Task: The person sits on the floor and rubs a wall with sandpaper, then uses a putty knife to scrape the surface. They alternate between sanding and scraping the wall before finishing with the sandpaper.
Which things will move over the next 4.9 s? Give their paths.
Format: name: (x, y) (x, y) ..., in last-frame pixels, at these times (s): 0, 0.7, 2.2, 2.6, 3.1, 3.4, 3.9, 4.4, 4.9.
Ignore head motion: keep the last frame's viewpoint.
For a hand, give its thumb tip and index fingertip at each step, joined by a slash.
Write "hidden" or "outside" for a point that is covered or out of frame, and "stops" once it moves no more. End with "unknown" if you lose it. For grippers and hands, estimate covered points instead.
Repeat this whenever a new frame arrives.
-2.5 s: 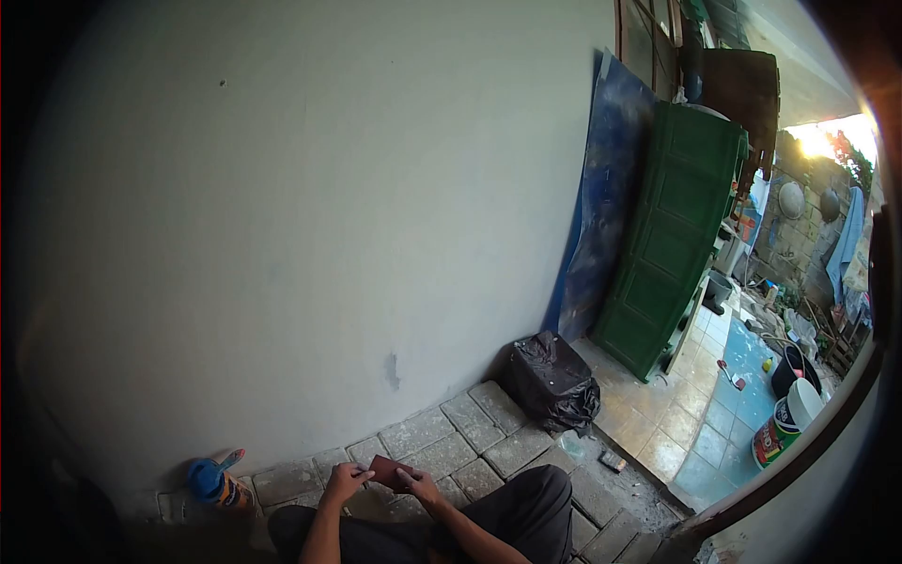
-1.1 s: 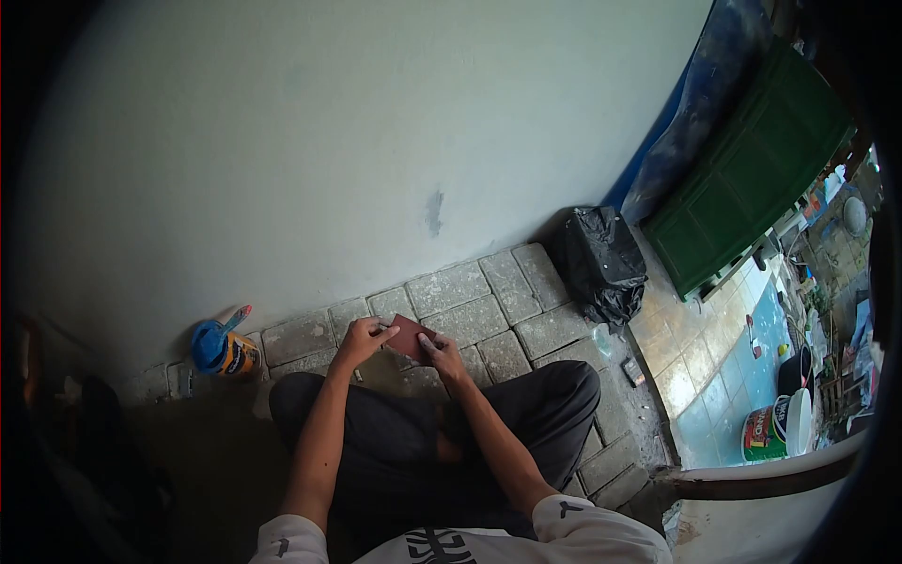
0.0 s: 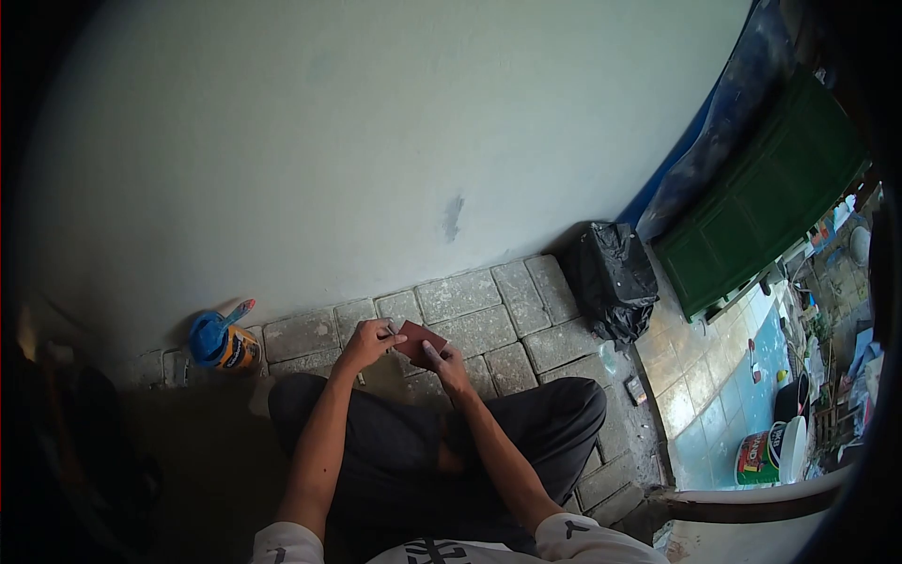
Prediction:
folded reddish-brown sandpaper: (420, 344) (422, 346) (449, 337) (462, 253) (455, 239) (444, 184) (438, 180) (455, 192) (457, 198)
left hand: (405, 338)/(392, 338) (407, 341)/(396, 341) (401, 328)/(395, 329) (402, 329)/(399, 332) (404, 324)/(400, 332) (403, 326)/(398, 334) (403, 324)/(399, 334) (405, 320)/(400, 337) (404, 316)/(403, 335)
right hand: (425, 343)/(420, 340) (428, 344)/(419, 341) (452, 333)/(447, 329) (459, 246)/(454, 243) (433, 243)/(444, 234) (418, 200)/(442, 184) (413, 201)/(439, 180) (428, 204)/(450, 189) (428, 208)/(452, 190)

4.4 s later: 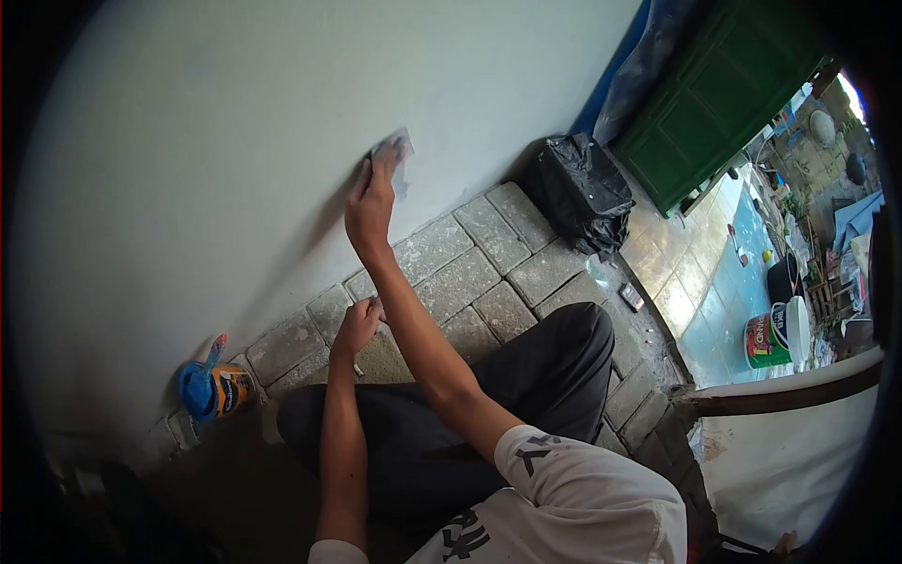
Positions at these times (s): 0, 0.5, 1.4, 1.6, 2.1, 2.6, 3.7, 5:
folded reddish-brown sandpaper: (393, 147) (396, 153) (406, 186) (403, 164) (404, 193) (406, 191) (410, 169) (411, 192)
right hand: (367, 169)/(387, 145) (368, 174)/(389, 146) (383, 198)/(397, 176) (375, 174)/(394, 154) (384, 195)/(399, 178) (384, 202)/(403, 179) (390, 187)/(406, 163) (391, 200)/(405, 178)

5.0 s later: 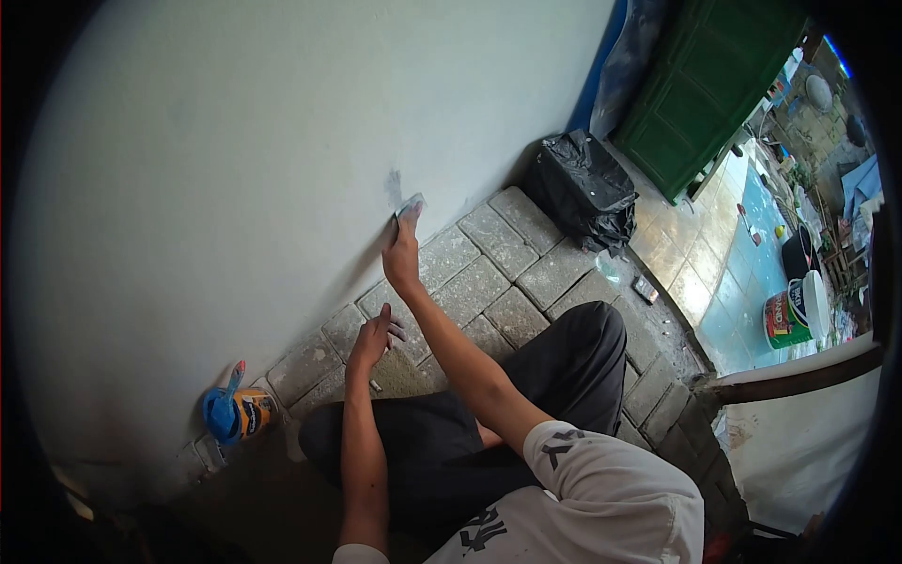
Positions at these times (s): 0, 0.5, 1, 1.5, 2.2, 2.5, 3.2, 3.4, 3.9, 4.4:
folded reddish-brown sandpaper: (410, 209) (399, 177) (381, 129) (366, 155) (350, 169) (389, 234) (352, 198) (386, 245) (383, 230) (366, 212)
left hand: (385, 304)/(401, 330) (386, 305)/(401, 329) (384, 304)/(400, 328) (384, 306)/(398, 328) (387, 318)/(391, 320) (392, 325)/(391, 334) (398, 332)/(393, 319) stops
right hand: (391, 219)/(403, 196) (382, 204)/(396, 174) (358, 162)/(375, 131) (349, 184)/(365, 154) (330, 203)/(343, 168) (374, 230)/(377, 223) (337, 224)/(348, 195) (369, 244)/(378, 227) (364, 233)/(377, 216) (354, 231)/(370, 210)

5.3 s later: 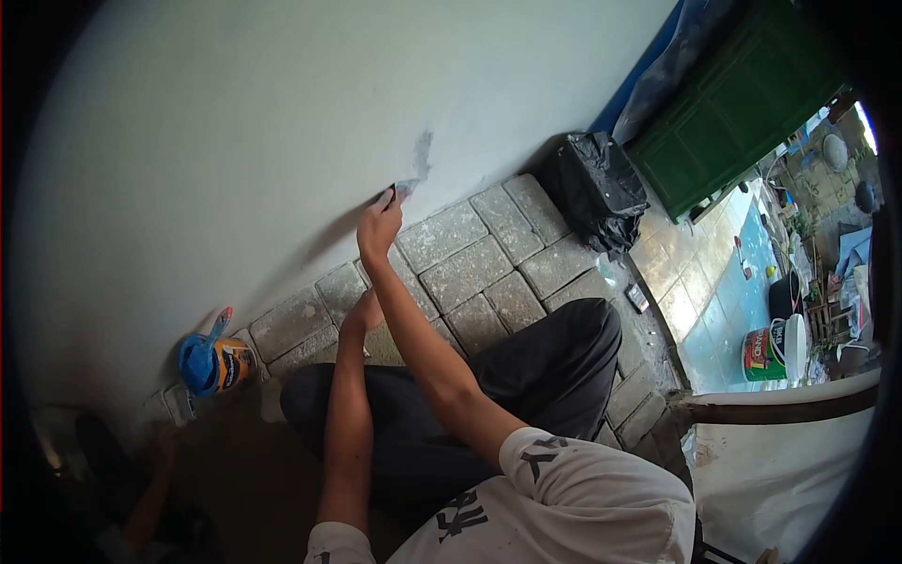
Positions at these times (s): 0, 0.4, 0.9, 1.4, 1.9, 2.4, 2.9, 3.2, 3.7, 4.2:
folded reddish-brown sandpaper: (403, 190) (394, 175) (398, 198) (411, 186) (410, 203) (384, 143) (391, 156) (399, 188) (401, 194) (407, 194)
left hand: (398, 296)/(394, 279) (396, 287)/(391, 282) (396, 288)/(394, 279) (394, 285)/(393, 304) stops
right hand: (386, 188)/(396, 180) (376, 189)/(389, 181) (382, 203)/(396, 194) (392, 194)/(399, 189) (400, 197)/(393, 203) (372, 175)/(388, 149) (375, 181)/(389, 155) (383, 200)/(396, 179) (388, 199)/(399, 189) (398, 193)/(387, 197)

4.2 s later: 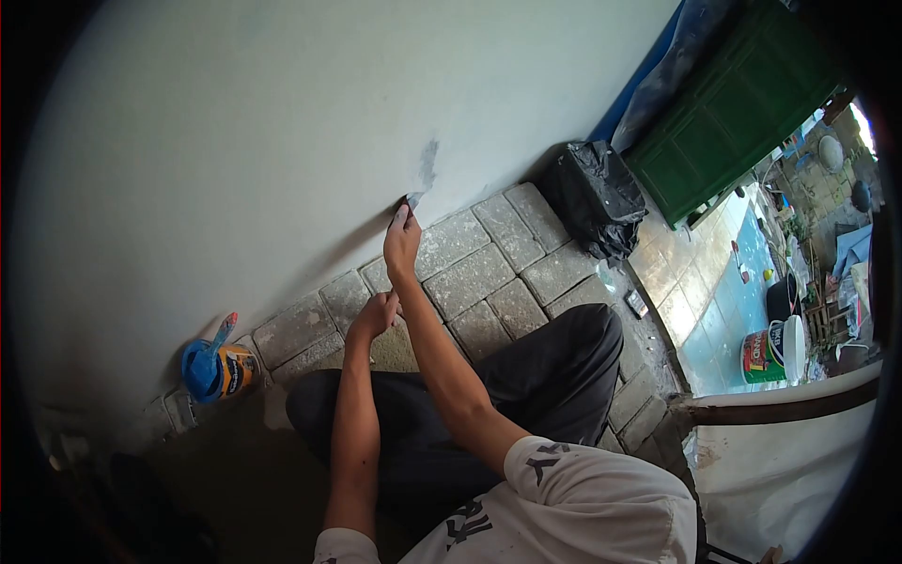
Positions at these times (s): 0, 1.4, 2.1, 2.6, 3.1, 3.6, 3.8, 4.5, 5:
folded reddish-brown sandpaper: (413, 202) (409, 176) (406, 177) (416, 166) (443, 161) (439, 133) (444, 145) (437, 195) (431, 191)
right hand: (405, 201)/(392, 205) (395, 189)/(410, 172) (387, 193)/(403, 172) (399, 182)/(415, 156) (427, 170)/(441, 158) (423, 156)/(435, 138) (425, 158)/(436, 147) (431, 190)/(424, 198) (423, 190)/(420, 197)

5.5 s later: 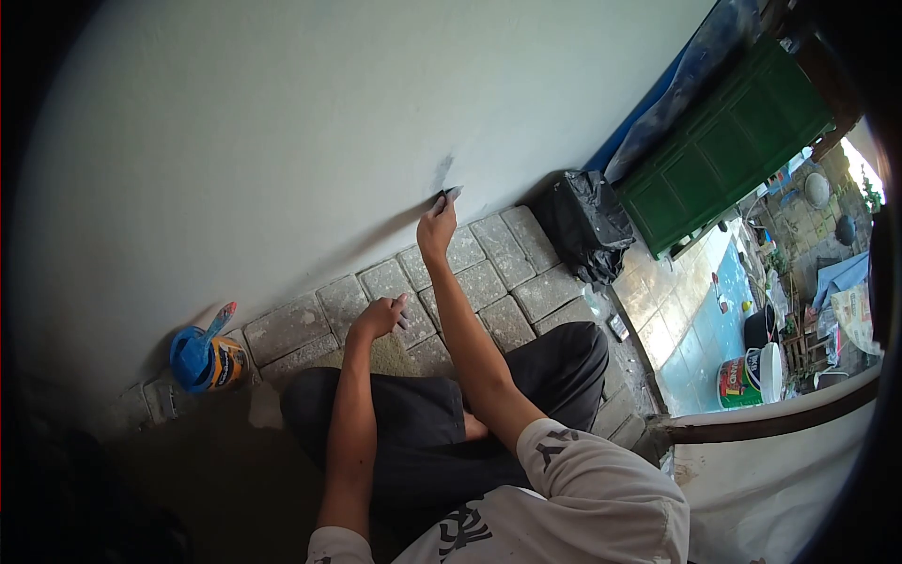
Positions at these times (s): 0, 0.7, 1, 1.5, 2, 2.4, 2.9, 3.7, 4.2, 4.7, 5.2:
folded reddish-brown sandpaper: (448, 196) (443, 196) (447, 173) (448, 153) (453, 159) (426, 161) (455, 285) (443, 308) (442, 316) (432, 326) (315, 294)
left hand: (405, 294)/(400, 321) (403, 294)/(401, 320) (404, 295)/(400, 322) (404, 293)/(394, 315) (401, 294)/(393, 311) (400, 294)/(391, 316) (399, 291)/(393, 302) (432, 312)/(421, 304) (427, 320)/(418, 314) (425, 323)/(423, 311) (309, 291)/(308, 292)
right hand: (443, 195)/(448, 188) (438, 191)/(433, 192) (435, 178)/(432, 175) (435, 161)/(441, 153) (438, 161)/(444, 151) (399, 181)/(419, 153) (472, 278)/(460, 273) (455, 298)/(444, 296) (457, 303)/(442, 304) (450, 310)/(437, 310) (446, 307)/(437, 313)

